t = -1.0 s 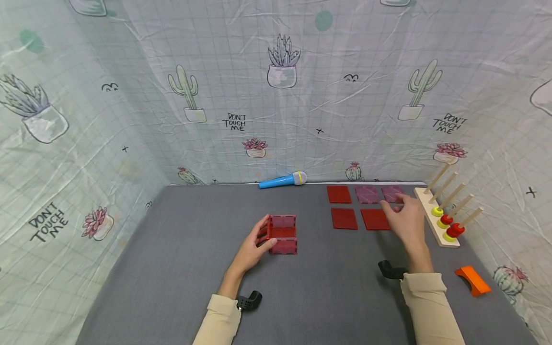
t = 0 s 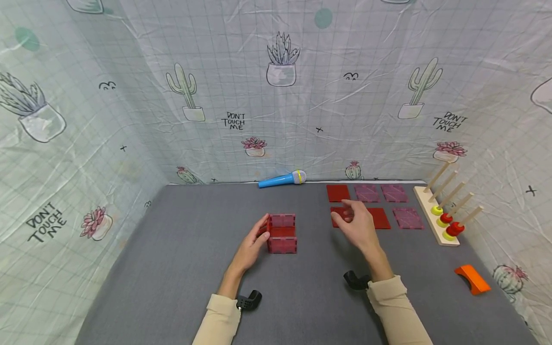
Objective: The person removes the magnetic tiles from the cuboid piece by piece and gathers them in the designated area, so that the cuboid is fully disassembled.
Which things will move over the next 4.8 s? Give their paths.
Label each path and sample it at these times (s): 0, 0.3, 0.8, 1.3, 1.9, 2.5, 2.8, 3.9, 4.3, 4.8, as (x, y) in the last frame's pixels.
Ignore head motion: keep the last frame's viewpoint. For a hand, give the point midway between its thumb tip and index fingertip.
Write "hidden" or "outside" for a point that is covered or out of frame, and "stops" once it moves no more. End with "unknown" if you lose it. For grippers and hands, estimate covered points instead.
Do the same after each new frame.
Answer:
purple square magnetic tile: (282, 245) (282, 245) (282, 245) (282, 245) (282, 245) (284, 245) (286, 245) (302, 236) (313, 233) (331, 234)
right hand: (337, 209) (320, 217) (299, 230) (290, 239) (289, 249) (292, 249) (294, 250) (308, 236) (321, 233) (340, 232)

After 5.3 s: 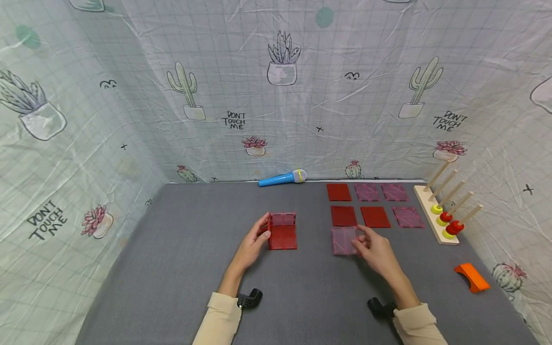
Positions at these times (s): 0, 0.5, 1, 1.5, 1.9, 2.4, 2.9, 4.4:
right hand: (354, 236) (359, 241) (360, 246) (358, 248) (361, 241) (354, 226) (335, 219) (291, 217)

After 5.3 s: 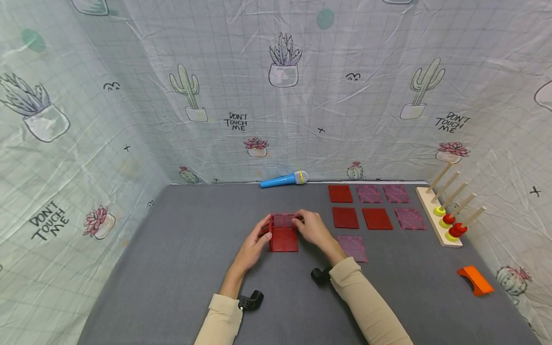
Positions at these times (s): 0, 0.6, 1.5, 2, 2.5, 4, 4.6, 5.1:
purple square magnetic tile: (285, 220) (286, 220) (291, 211) (306, 208) (322, 210) (382, 234) (384, 246) (384, 248)
right hand: (291, 220) (291, 220) (298, 215) (312, 211) (329, 213) (395, 228) (393, 244) (390, 251)

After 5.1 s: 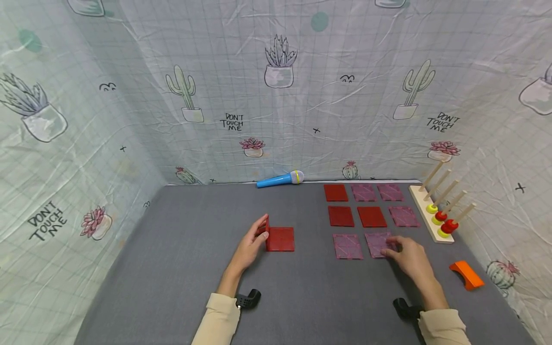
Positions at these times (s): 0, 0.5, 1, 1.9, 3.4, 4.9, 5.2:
red square magnetic tile: (280, 239) (280, 239) (280, 239) (280, 239) (281, 240) (296, 232) (302, 229)
right hand: (384, 248) (385, 245) (368, 226) (320, 216) (284, 239) (299, 228) (308, 229)

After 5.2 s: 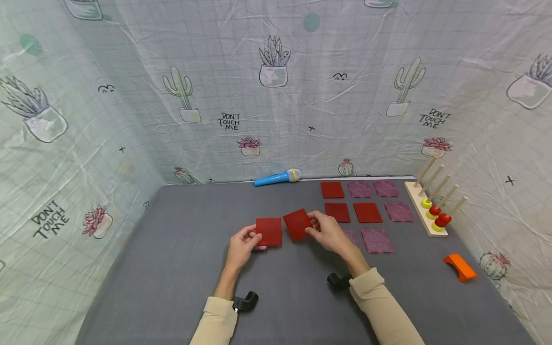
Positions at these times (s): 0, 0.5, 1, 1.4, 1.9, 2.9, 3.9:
red square magnetic tile: (298, 225) (316, 217) (345, 212) (368, 215) (394, 223) (410, 237) (408, 238)
red square magnetic tile: (269, 232) (276, 238) (294, 249) (314, 264) (324, 273) (341, 280) (351, 279)
left hand: (259, 231) (266, 240) (284, 253) (303, 265) (316, 273) (330, 280) (337, 277)
right hand: (304, 225) (323, 219) (353, 215) (377, 218) (404, 226) (421, 239) (419, 242)

